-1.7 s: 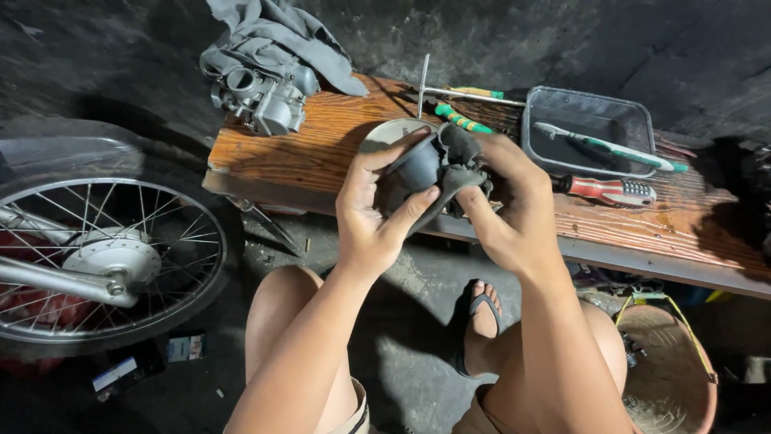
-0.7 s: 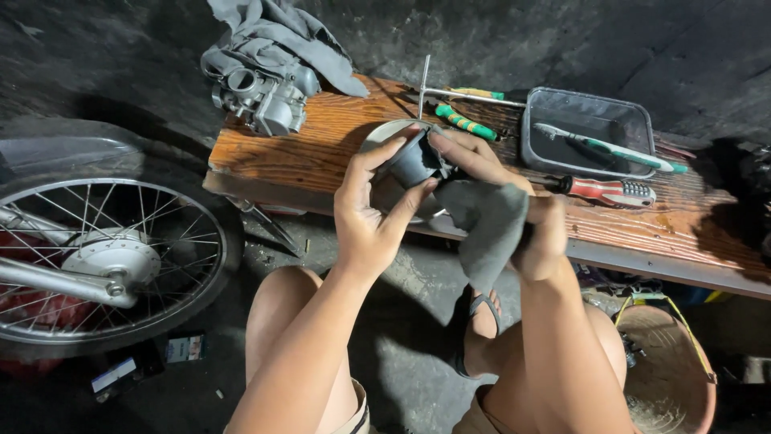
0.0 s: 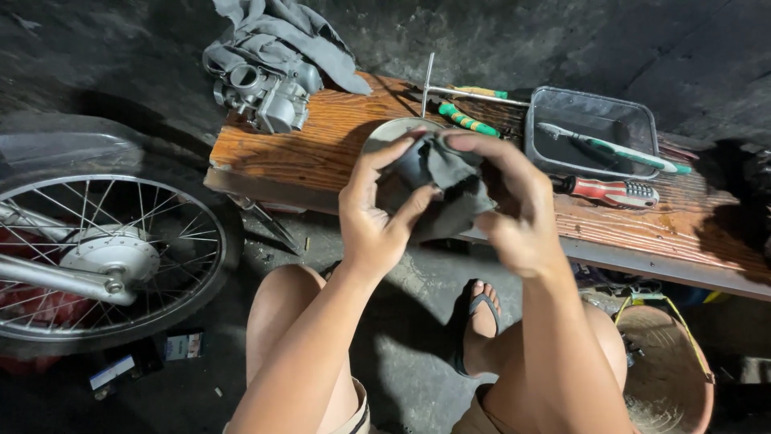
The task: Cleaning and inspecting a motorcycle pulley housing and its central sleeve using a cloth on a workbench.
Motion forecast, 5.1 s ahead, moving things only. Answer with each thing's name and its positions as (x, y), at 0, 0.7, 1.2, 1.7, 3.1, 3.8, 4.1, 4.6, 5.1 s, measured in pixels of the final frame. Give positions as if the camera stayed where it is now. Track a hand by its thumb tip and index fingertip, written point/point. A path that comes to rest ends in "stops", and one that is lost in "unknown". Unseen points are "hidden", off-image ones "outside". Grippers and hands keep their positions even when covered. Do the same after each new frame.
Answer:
black flanged metal sleeve: (412, 165) (431, 169) (438, 174) (431, 178) (425, 166) (436, 176) (432, 176) (441, 180) (441, 178)
small grey wiping cloth: (453, 187) (465, 219) (464, 214) (456, 219) (456, 201) (453, 221) (446, 231) (442, 240) (455, 219)
left hand: (435, 185)/(408, 143) (451, 193)/(436, 152) (461, 192)/(443, 159) (453, 189)/(432, 147) (432, 182)/(416, 143) (464, 200)/(442, 147) (462, 195)/(438, 146) (457, 202)/(444, 139) (468, 196)/(445, 139)
right hand: (482, 210)/(459, 132) (450, 176)/(470, 154) (462, 162)/(469, 153) (457, 170)/(458, 147) (501, 149)/(498, 144) (466, 165)/(465, 158) (465, 172)/(458, 163) (462, 179)/(454, 158) (453, 171)/(462, 151)

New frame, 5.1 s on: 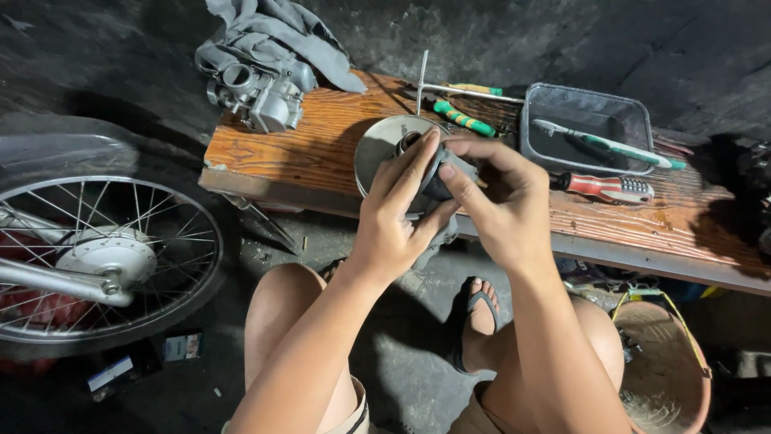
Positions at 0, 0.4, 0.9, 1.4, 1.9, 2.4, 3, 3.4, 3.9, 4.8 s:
small grey wiping cloth: (448, 217) (442, 210) (437, 230) (449, 187) (454, 175) (436, 234) (437, 238) (448, 228) (451, 233) (441, 241)
right hand: (446, 169)/(455, 149) (440, 177)/(446, 157) (439, 170)/(445, 148) (452, 162)/(459, 140) (447, 169)/(459, 144) (432, 179)/(434, 166) (437, 174)/(441, 160) (448, 163)/(452, 150) (454, 166)/(455, 150) (433, 181)/(436, 163)

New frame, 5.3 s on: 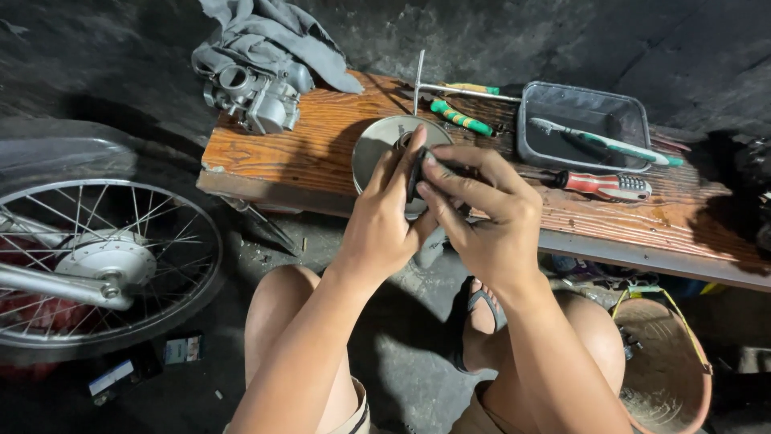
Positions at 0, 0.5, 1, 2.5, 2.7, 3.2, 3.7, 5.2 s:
black flanged metal sleeve: (417, 176) (421, 178) (429, 182) (415, 175) (389, 163) (415, 168) (421, 169) (366, 100)
small grey wiping cloth: (432, 242) (436, 241) (457, 190) (472, 241) (490, 191) (445, 167) (458, 154) (344, 144)
left hand: (448, 198)/(422, 126) (454, 206)/(428, 127) (449, 211)/(429, 144) (434, 208)/(411, 134) (387, 183)/(380, 121) (433, 197)/(403, 125) (439, 192)/(400, 126) (338, 148)/(321, 99)
right hand: (424, 183)/(427, 164) (424, 185)/(430, 164) (467, 157)/(469, 144) (482, 156)/(463, 164) (518, 148)/(502, 131) (447, 204)/(449, 160) (445, 169)/(475, 147) (395, 104)/(360, 81)

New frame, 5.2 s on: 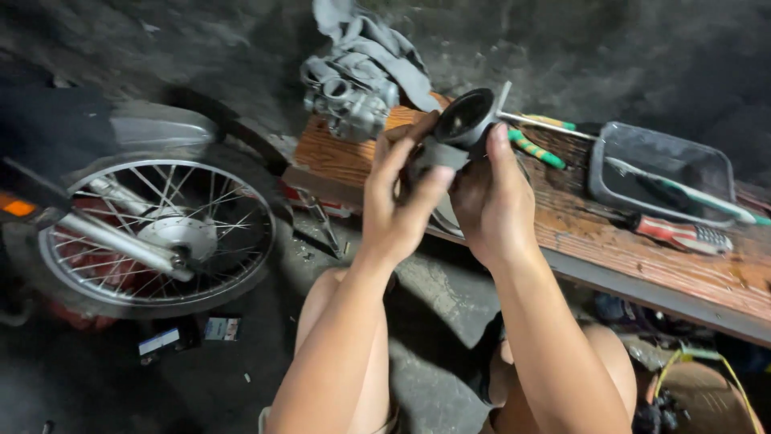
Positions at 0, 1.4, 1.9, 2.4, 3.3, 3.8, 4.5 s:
black flanged metal sleeve: (465, 122) (493, 169) (485, 175) (481, 180) (488, 180) (499, 170) (540, 187)
small grey wiping cloth: (438, 159) (356, 114) stops
metal double-disc pulley assembly: (448, 200) (448, 200) (448, 200) (448, 200) (490, 190) (492, 178) (528, 185)
left hand: (438, 162)/(430, 117) (410, 103)/(372, 45) (504, 183)/(505, 139) (494, 190)/(490, 156) (467, 153)/(473, 125) (442, 143)/(445, 121) (507, 230)/(499, 136)
right hand: (494, 129)/(461, 105) (492, 183)/(504, 141) (483, 200)/(494, 149) (480, 206)/(497, 168) (470, 191)/(496, 152) (501, 166)/(512, 146) (575, 190)/(567, 158)

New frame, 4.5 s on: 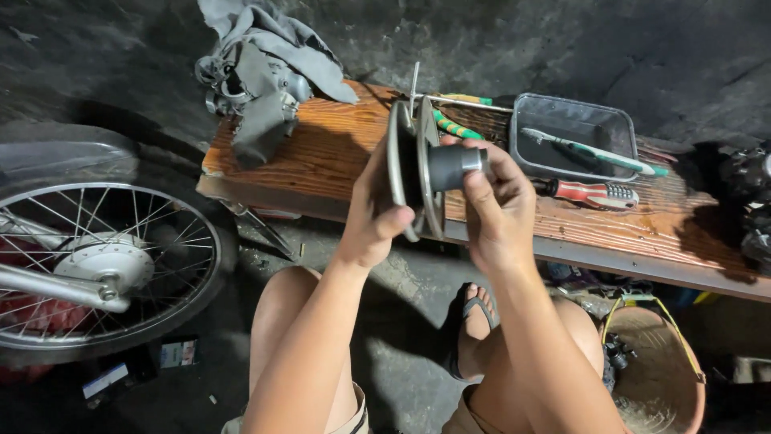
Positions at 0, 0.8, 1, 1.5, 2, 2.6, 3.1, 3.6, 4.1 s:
black flanged metal sleeve: (447, 168) (468, 193) (486, 190) (476, 190) (459, 183) (472, 178) (456, 188) (478, 176) (493, 177)
metal double-disc pulley assembly: (418, 169) (439, 188) (450, 187) (440, 188) (433, 184) (439, 181) (444, 191) (446, 181) (452, 180)
left hand: (417, 215)/(404, 120) (439, 222)/(439, 140) (449, 239)/(426, 125) (420, 220)/(434, 143) (412, 186)/(440, 173) (425, 183)/(439, 150) (393, 156)/(451, 158) (420, 177)/(455, 166) (447, 216)/(412, 120)
right hand: (478, 167)/(471, 135) (431, 270)/(464, 172) (453, 259)/(468, 164) (450, 271)/(462, 160) (433, 257)/(451, 157) (453, 270)/(464, 150) (441, 282)/(461, 165) (447, 249)/(474, 155) (460, 250)/(477, 156)

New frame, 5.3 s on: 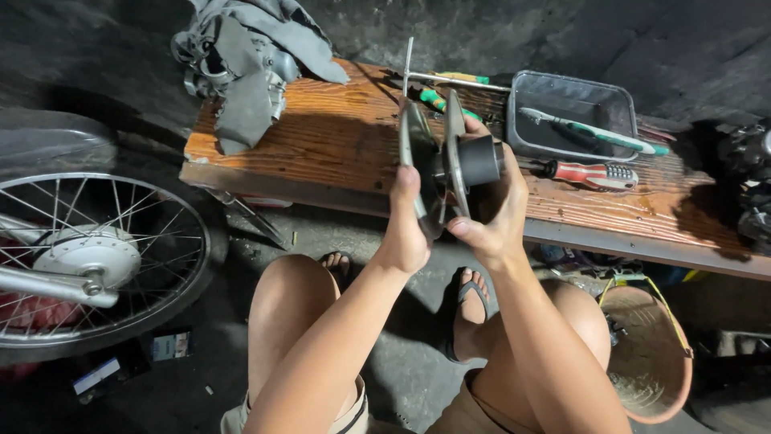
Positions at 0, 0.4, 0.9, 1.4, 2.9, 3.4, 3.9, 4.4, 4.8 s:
black flanged metal sleeve: (477, 162) (444, 169) (500, 154) (500, 160) (527, 153) (494, 168) (512, 156) (490, 165) (493, 176)
metal double-disc pulley assembly: (436, 165) (427, 172) (458, 161) (461, 165) (483, 157) (458, 168) (471, 160) (455, 167) (459, 178)
left hand: (417, 161)/(438, 112) (418, 161)/(419, 109) (442, 182)/(395, 95) (464, 241)/(416, 111) (477, 237)/(441, 105) (456, 224)/(433, 103) (488, 243)/(428, 93) (448, 223)/(434, 114) (459, 228)/(440, 115)
right hand: (446, 231)/(464, 139) (417, 249)/(449, 145) (481, 207)/(470, 144) (493, 213)/(465, 149) (508, 217)/(503, 133) (461, 247)/(481, 143) (495, 222)/(487, 147) (480, 250)/(476, 141) (479, 247)/(475, 154)

